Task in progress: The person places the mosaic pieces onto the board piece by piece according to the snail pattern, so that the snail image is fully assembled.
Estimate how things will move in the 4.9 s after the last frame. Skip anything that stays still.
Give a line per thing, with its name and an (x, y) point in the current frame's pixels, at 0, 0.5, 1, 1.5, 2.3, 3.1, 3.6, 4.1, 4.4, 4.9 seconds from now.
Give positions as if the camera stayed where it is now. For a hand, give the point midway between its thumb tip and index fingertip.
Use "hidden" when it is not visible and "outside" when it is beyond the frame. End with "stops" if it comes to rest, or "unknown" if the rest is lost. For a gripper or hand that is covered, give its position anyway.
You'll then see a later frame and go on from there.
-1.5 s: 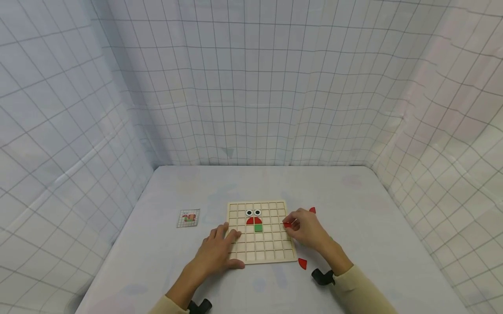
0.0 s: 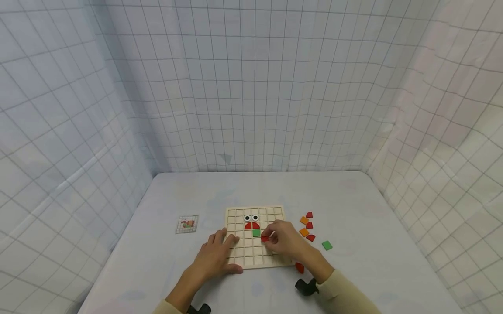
right hand: (255, 241) (250, 247) (248, 244) (249, 243) (265, 238) (289, 241) stops

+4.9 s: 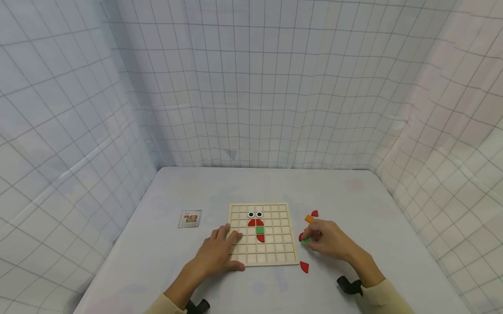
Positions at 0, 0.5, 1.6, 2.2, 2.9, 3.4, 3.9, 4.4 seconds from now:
green square tile: (305, 242) (295, 240) (276, 240) (271, 239) stops
right hand: (297, 243) (288, 241) (269, 241) (262, 241) (261, 240) (264, 240) (286, 237) (311, 241)

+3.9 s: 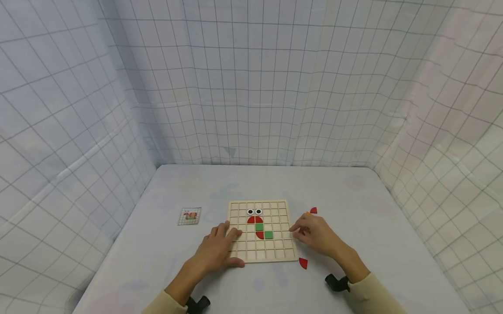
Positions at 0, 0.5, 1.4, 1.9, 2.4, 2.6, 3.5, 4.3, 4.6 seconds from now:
green square tile: hidden hidden (332, 242) (330, 244) (326, 243) (322, 241) (291, 236) (278, 235) (278, 236)
right hand: (285, 234) (310, 238) (323, 244) (321, 245) (317, 245) (312, 243) (282, 237) (271, 236) (270, 236)

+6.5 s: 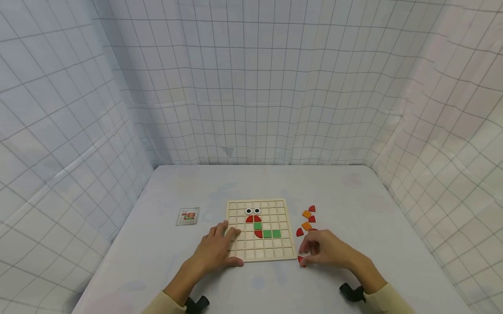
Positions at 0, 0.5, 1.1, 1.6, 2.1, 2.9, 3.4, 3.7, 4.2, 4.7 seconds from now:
red quarter-circle tile: (302, 261) (301, 256) (299, 247) (298, 239) (290, 230) (284, 231) stops
right hand: (292, 258) (292, 259) (290, 248) (289, 240) (280, 230) (274, 229) (277, 232) (277, 233) (278, 238) (287, 229)

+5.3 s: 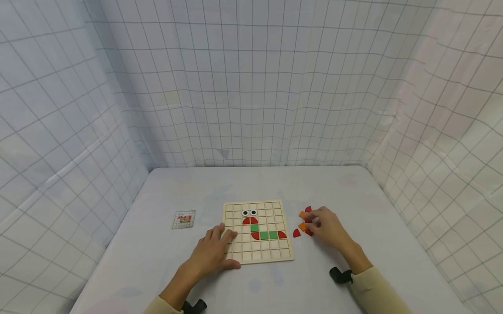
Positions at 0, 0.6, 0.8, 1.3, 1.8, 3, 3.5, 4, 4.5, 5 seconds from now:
red quarter-circle tile: (308, 221) (309, 221) (310, 221) (308, 222) (297, 218) (267, 217) (263, 219) stops
right hand: (297, 223) (299, 224) (299, 225) (299, 225) (288, 218) (258, 216) (254, 217) (254, 219) (255, 220) (260, 217)

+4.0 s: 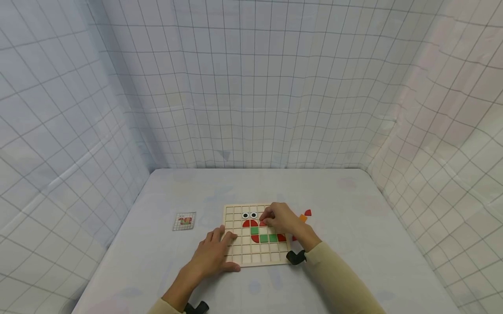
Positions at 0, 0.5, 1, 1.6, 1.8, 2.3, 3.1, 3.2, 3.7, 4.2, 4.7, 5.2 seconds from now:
red quarter-circle tile: (294, 238) (294, 238) (294, 238) (294, 238) (294, 238) (296, 235) (296, 235) (296, 234) (288, 228) (273, 230) (266, 230) (263, 230)
right hand: (254, 221) (255, 222) (260, 219) (282, 228) (286, 233) (287, 236) (288, 236) (287, 235) (280, 230) (266, 231) (258, 230) (256, 232)

